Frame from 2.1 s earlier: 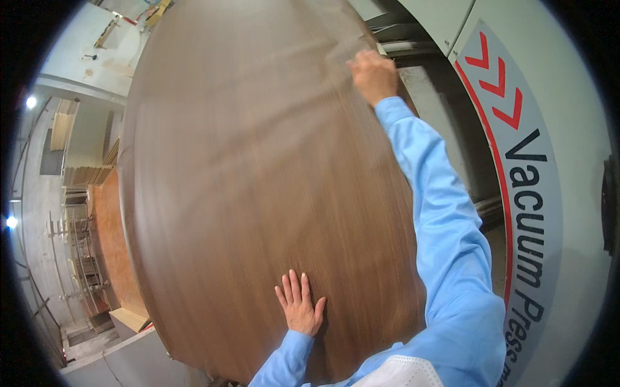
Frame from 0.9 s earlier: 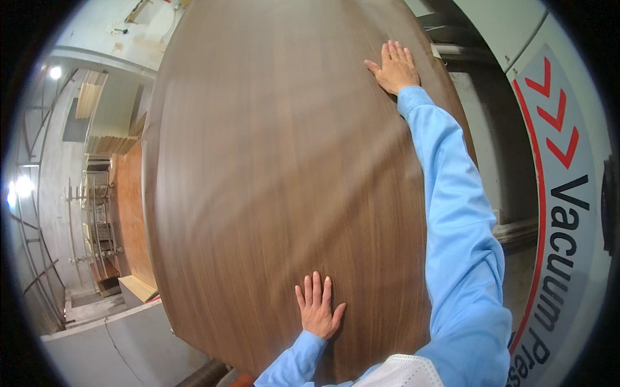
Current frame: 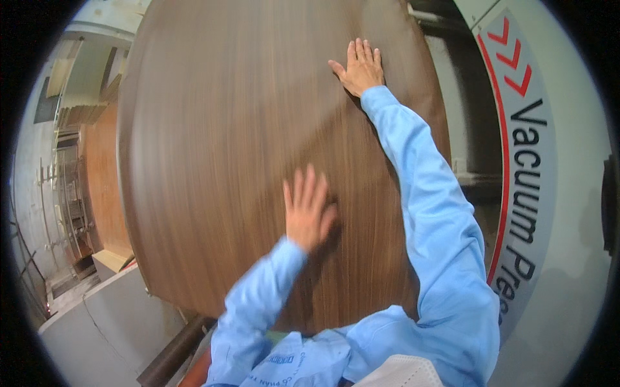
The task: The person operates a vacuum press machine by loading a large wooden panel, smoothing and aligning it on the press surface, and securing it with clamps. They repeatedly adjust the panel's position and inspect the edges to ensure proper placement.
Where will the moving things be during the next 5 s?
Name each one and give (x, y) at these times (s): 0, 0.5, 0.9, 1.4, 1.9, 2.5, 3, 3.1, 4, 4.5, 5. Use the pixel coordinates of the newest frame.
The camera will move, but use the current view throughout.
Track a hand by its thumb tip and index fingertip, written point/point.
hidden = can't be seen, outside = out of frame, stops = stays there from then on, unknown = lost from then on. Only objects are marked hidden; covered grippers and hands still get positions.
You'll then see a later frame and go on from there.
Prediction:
brown wood-grain film sheet: (262, 97) (262, 97) (262, 97) (262, 97) (262, 97) (262, 97) (262, 97) (262, 97) (262, 97) (262, 97) (266, 124)
left hand: (334, 208)/(325, 176) (371, 276)/(372, 246) (337, 328)/(342, 311) (274, 320)/(262, 312) (244, 314)/(231, 310) (209, 301)/(212, 299) (165, 285)/(155, 278) (166, 290)/(156, 283) (165, 280)/(157, 269) (242, 314)/(241, 303) (300, 326)/(306, 314)
right hand: (337, 61)/(359, 39) (377, 227)/(401, 209) (403, 316)/(427, 312) (407, 303)/(432, 295) (409, 319)/(428, 311) (390, 319)/(394, 312) (227, 305)/(215, 294) (233, 314)/(224, 303) (248, 331)/(257, 332) (315, 321)/(329, 323) (433, 293)/(444, 293)

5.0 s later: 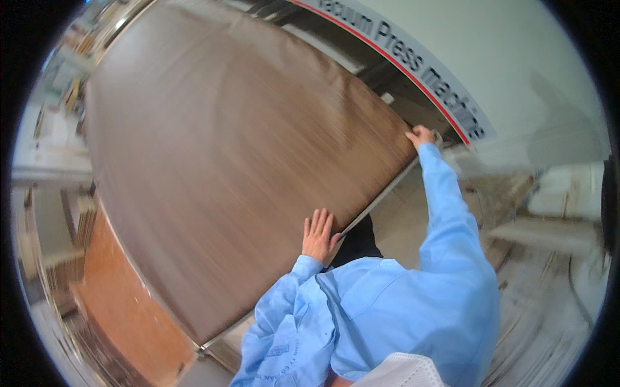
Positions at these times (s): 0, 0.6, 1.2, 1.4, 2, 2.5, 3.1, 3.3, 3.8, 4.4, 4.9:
brown wood-grain film sheet: (218, 145) (228, 140) (212, 123) (206, 113) (202, 92) (202, 99) stops
small piece of pale tape: hidden hidden (253, 16) (253, 16) (253, 16) (253, 16) (253, 16) (253, 16) (253, 16) (253, 15) (275, 17)
left hand: (340, 235)/(333, 215) (391, 196)/(380, 173) (395, 140)/(386, 120) (385, 122)/(375, 105) (334, 65)/(326, 56) (310, 49)/(302, 39) (280, 83)/(261, 72) (283, 87)/(262, 78) unknown
right hand: (406, 134)/(414, 130) (410, 147)/(414, 147) (374, 100)/(376, 95) (317, 65)/(320, 61) (252, 22)/(258, 18) (238, 28)/(239, 18) (204, 62)/(200, 51) (201, 55)/(200, 46) (221, 44)/(225, 32) (252, 23)/(256, 16) (280, 16)/(283, 17)

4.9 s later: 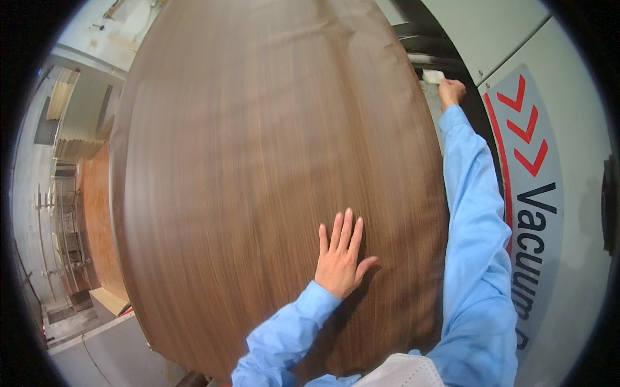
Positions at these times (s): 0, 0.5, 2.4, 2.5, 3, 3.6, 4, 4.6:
small piece of pale tape: (433, 75) (435, 93) (419, 87) (418, 86) (420, 87) hidden hidden hidden
left hand: (376, 256)/(360, 216) (409, 241)/(402, 198) (436, 146)/(428, 117) (436, 146)/(428, 116) (390, 229)/(388, 194) (272, 290)/(257, 270) (281, 301)/(258, 276) (293, 309)/(266, 284)
right hand: (441, 78)/(442, 80) (443, 90)/(445, 90) (419, 87)/(420, 84) (420, 86)/(421, 83) (422, 96)/(427, 84) (387, 84)/(400, 62) (302, 50)/(313, 35) (293, 63)/(303, 41)

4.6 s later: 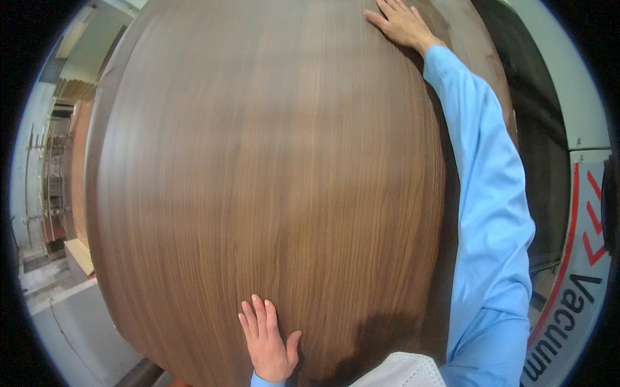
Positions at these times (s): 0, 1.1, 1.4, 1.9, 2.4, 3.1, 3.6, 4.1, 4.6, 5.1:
brown wood-grain film sheet: (271, 121) (271, 121) (271, 121) (271, 121) (271, 121) (271, 121) (271, 121) (212, 216) (266, 165) (250, 224)
left hand: (296, 336)/(267, 303) (218, 381)/(195, 372) outside/(214, 381) (174, 370)/(174, 364) (164, 366)/(167, 365) (107, 303)/(111, 301) (124, 318)/(127, 311) (132, 309)/(130, 307) (120, 294)/(121, 293) (114, 301)/(112, 298)
right hand: (366, 16)/outside (267, 380)/(249, 369) (211, 383)/(196, 370) (117, 316)/(106, 302) (97, 254)/(92, 242) (129, 338)/(132, 340) (143, 343)/(145, 342) (161, 346)/(165, 345) outside (439, 386)/(444, 382)

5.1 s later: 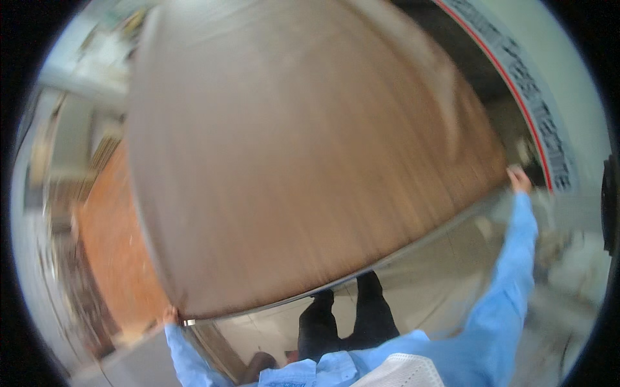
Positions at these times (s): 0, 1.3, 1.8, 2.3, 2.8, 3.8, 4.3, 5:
brown wood-grain film sheet: (291, 131) (278, 132) (286, 144) (305, 148) (267, 96) stops
left hand: (178, 308)/(175, 307) (177, 307)/(178, 312) (180, 311)/(180, 313) (174, 314)/(178, 330) (197, 305)/(192, 315) (361, 248)/(346, 220) (343, 151)/(322, 130) (394, 125)/(376, 98)
right hand: (507, 169)/(508, 168) (508, 165)/(512, 172) (507, 168)/(512, 165) (509, 179)/(523, 188) (493, 179)/(504, 189) (417, 231)/(429, 200) (339, 112)/(328, 89) (378, 8)/outside

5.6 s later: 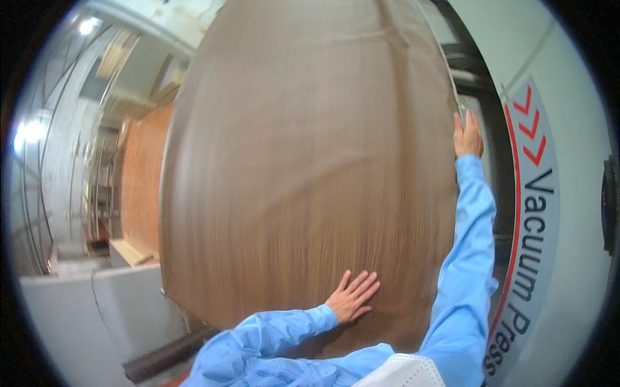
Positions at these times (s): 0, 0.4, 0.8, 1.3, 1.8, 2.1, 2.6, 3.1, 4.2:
left hand: (369, 309)/(376, 283) (314, 323)/(308, 302) (221, 326)/(209, 321) (188, 328)/(191, 325) (189, 332)/(193, 333) (161, 293)/(163, 296) (148, 217)/(151, 217) (149, 196)/(152, 200) (251, 25)/(259, 16)
right hand: (457, 115)/(470, 110) (392, 207)/(403, 189) (251, 296)/(252, 280) (167, 257)/(165, 241) (162, 246)/(157, 234) (177, 227)/(176, 218) (177, 206)/(176, 200) (176, 107)/(179, 96) (289, 49)/(299, 57)

